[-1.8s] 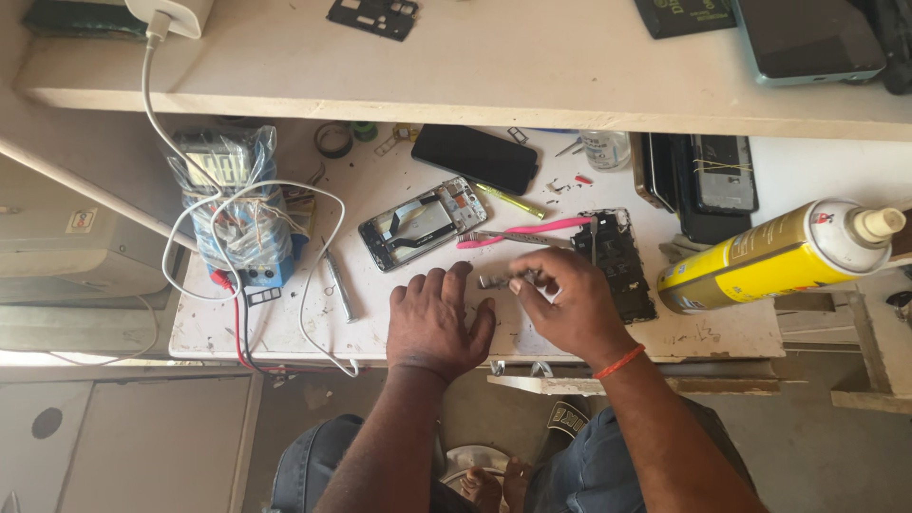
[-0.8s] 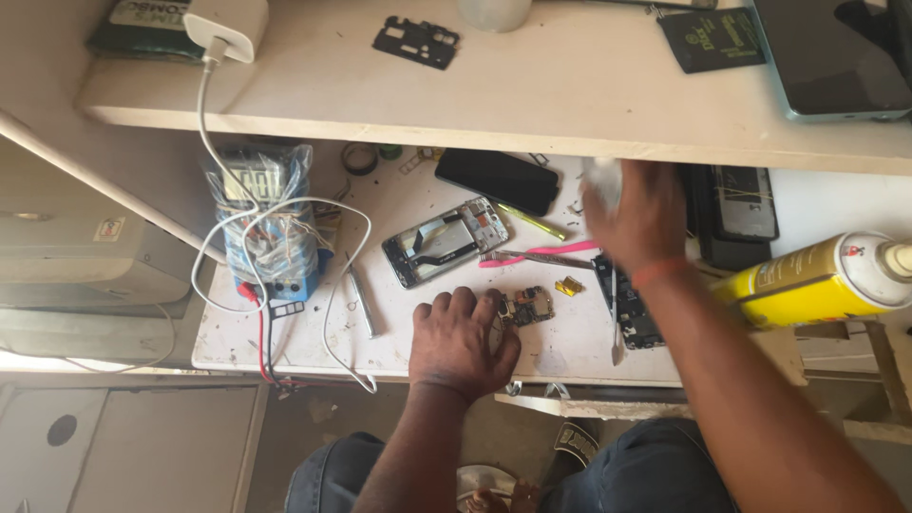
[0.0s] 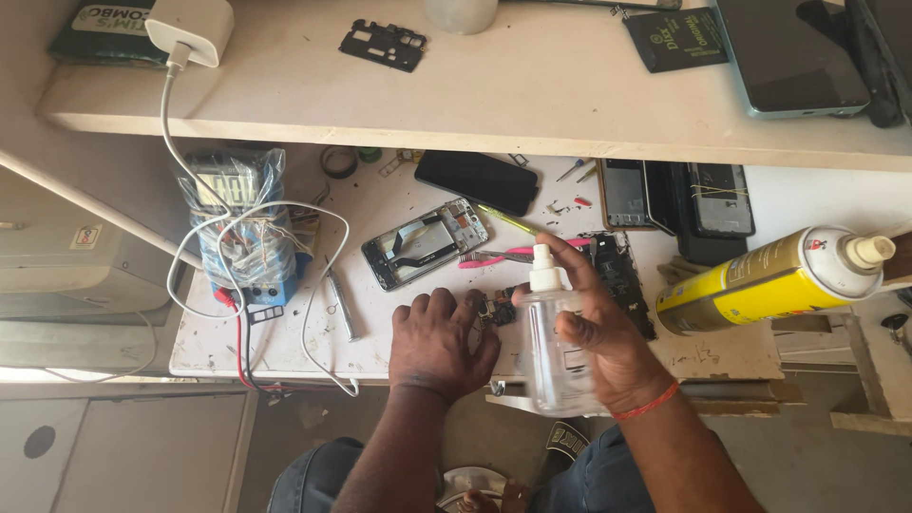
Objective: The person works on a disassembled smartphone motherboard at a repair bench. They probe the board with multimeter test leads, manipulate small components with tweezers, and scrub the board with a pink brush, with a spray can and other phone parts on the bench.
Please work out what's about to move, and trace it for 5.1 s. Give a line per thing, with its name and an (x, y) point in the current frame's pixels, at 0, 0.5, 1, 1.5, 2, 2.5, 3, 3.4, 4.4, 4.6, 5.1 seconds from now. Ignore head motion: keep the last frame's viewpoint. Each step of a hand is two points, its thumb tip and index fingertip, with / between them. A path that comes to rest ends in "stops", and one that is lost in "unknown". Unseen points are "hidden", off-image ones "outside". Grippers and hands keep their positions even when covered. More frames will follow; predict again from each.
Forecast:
clear spray bottle: (556, 339) (544, 329) (525, 339) (533, 332) (609, 248) (587, 194) (597, 199) stops
pink toothbrush: (513, 254) (513, 254) (513, 254) (513, 254) (513, 254) (513, 254) (513, 254) (513, 255) (551, 221) (542, 336) (531, 335)
right hand: (569, 320)/(546, 241) (539, 364)/(520, 286) (525, 365)/(504, 293) (522, 355)/(510, 282) (585, 255)/(670, 208) (560, 203)/(609, 151) (571, 214)/(626, 148) (559, 263)/(545, 245) (588, 270)/(587, 262) (573, 372)/(572, 353) (567, 393)/(547, 346)

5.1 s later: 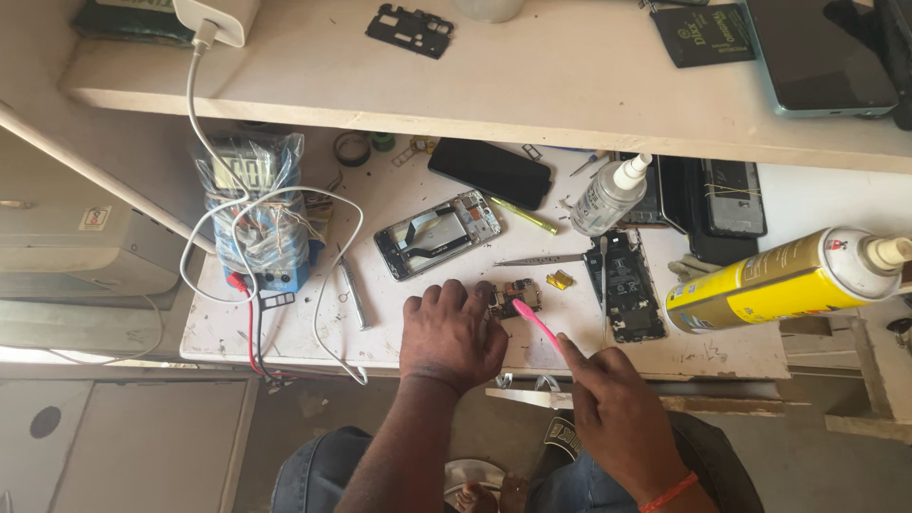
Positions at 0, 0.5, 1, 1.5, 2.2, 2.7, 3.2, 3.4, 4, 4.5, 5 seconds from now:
pink toothbrush: (543, 328) (546, 321) (543, 318) (548, 319) (531, 335) (523, 337) (512, 342) (536, 333) (550, 323) (530, 320) (529, 324)
right hand: (576, 387)/(558, 339) (575, 383)/(556, 343) (569, 379)/(552, 340) (568, 379)/(553, 341) (558, 386)/(539, 347) (559, 392)/(539, 350) (558, 393)/(532, 359) (562, 390)/(541, 351) (572, 379)/(556, 342) (559, 377)/(540, 338) (556, 372)/(540, 335)

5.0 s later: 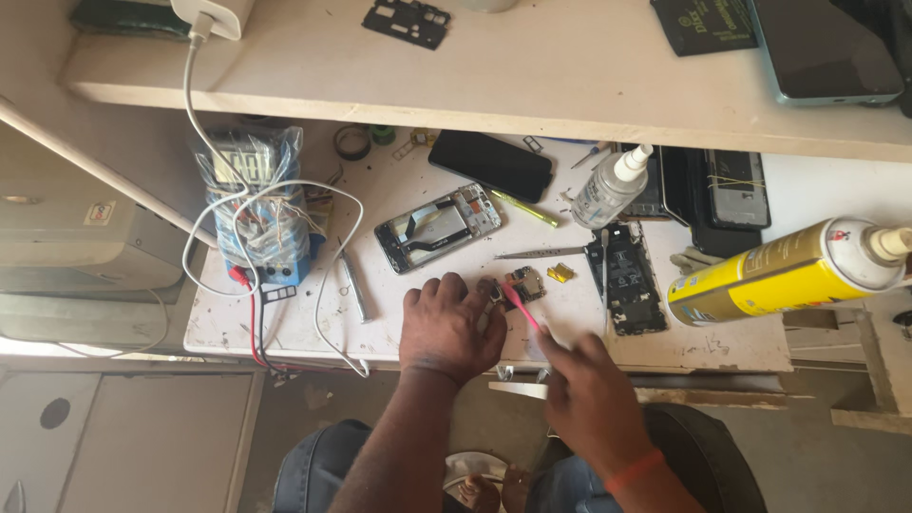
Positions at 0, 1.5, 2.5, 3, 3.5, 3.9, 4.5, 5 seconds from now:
pink toothbrush: (529, 316) (550, 316) (544, 323) (536, 323) (541, 319) (532, 311) (551, 320) (546, 321)
right hand: (556, 364)/(540, 327) (570, 374)/(555, 338) (564, 367)/(555, 340) (563, 351)/(561, 338) (560, 345)/(558, 336) (556, 345)/(553, 334) (565, 351)/(562, 341) (569, 349)/(565, 336)

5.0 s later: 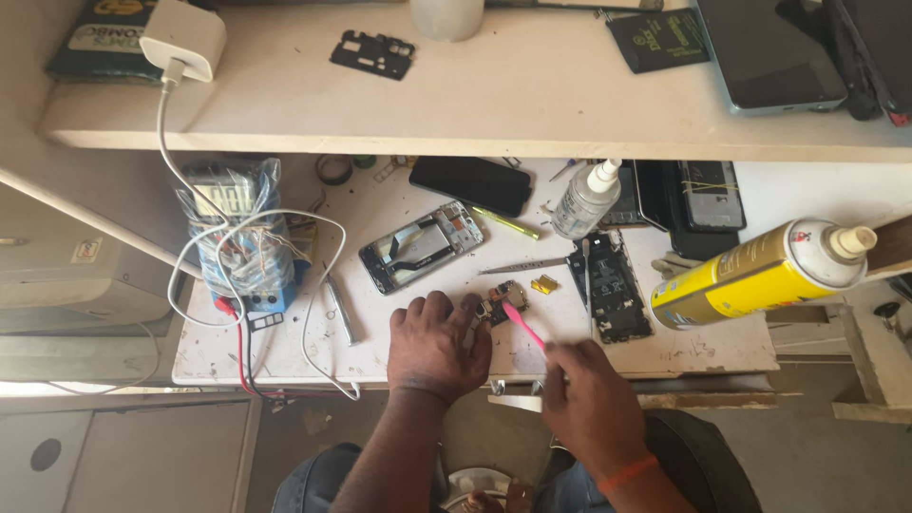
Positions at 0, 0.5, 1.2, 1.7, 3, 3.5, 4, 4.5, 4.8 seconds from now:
pink toothbrush: (532, 333) (533, 329) (512, 352) (507, 351) (540, 327) (521, 335) (530, 318) (536, 337) (532, 346)
right hand: (556, 360)/(552, 347) (552, 365)/(549, 357) (545, 377)/(539, 364) (540, 377)/(532, 366) (558, 365)/(550, 352) (542, 366)/(537, 354) (553, 356)/(550, 343) (557, 367)/(555, 352) (556, 367)/(555, 358)

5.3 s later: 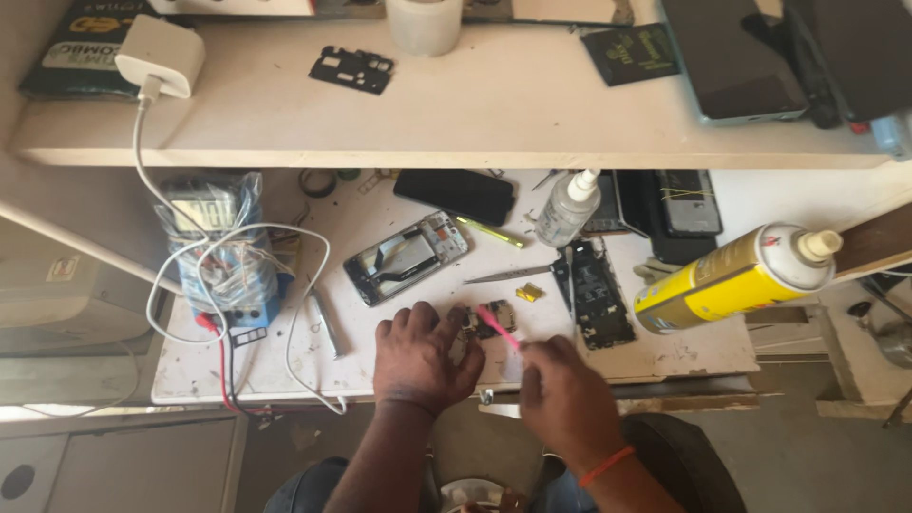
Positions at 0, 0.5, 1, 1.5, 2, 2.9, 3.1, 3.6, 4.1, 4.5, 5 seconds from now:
pink toothbrush: (507, 336) (510, 361) (509, 346) (508, 339) (497, 352) (517, 347) (533, 339) (537, 343) (517, 356) (517, 354) (531, 324)
right hand: (534, 368)/(529, 356) (534, 385)/(527, 372) (534, 378)/(527, 366) (532, 372)/(528, 361) (528, 382)/(524, 375) (545, 373)/(541, 368) (559, 374)/(557, 369) (560, 380)/(555, 375) (542, 381)/(535, 368) (545, 381)/(536, 368) (554, 358)/(549, 349)

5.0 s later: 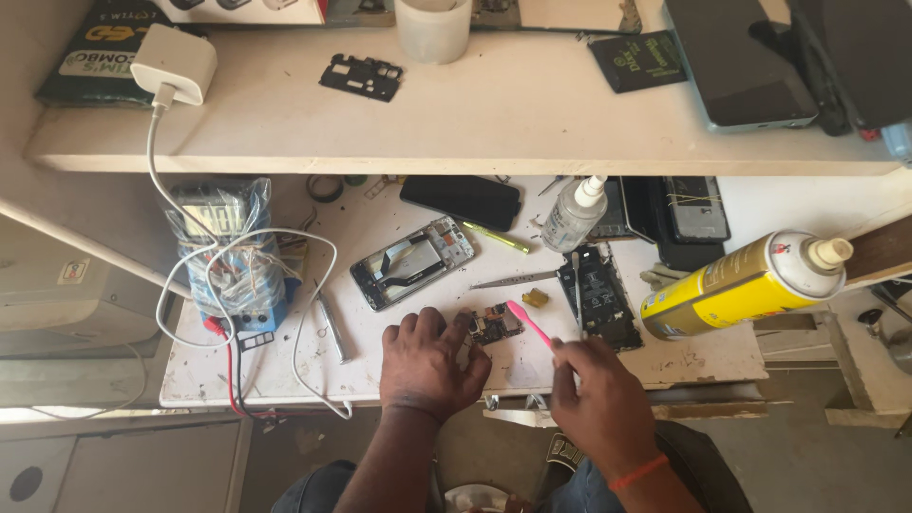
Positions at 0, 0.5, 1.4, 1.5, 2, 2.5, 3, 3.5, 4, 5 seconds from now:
pink toothbrush: (537, 329) (534, 323) (501, 332) (504, 340) (524, 362) (518, 366) (537, 355) (552, 349) (524, 353) (524, 342)
right hand: (560, 364)/(555, 355) (555, 357)/(551, 349) (529, 362)/(521, 352) (531, 366)/(525, 357) (550, 392)/(550, 382) (552, 396)/(549, 388) (566, 385)/(563, 379) (568, 379)/(567, 369) (544, 381)/(542, 373) (548, 376)/(545, 365)

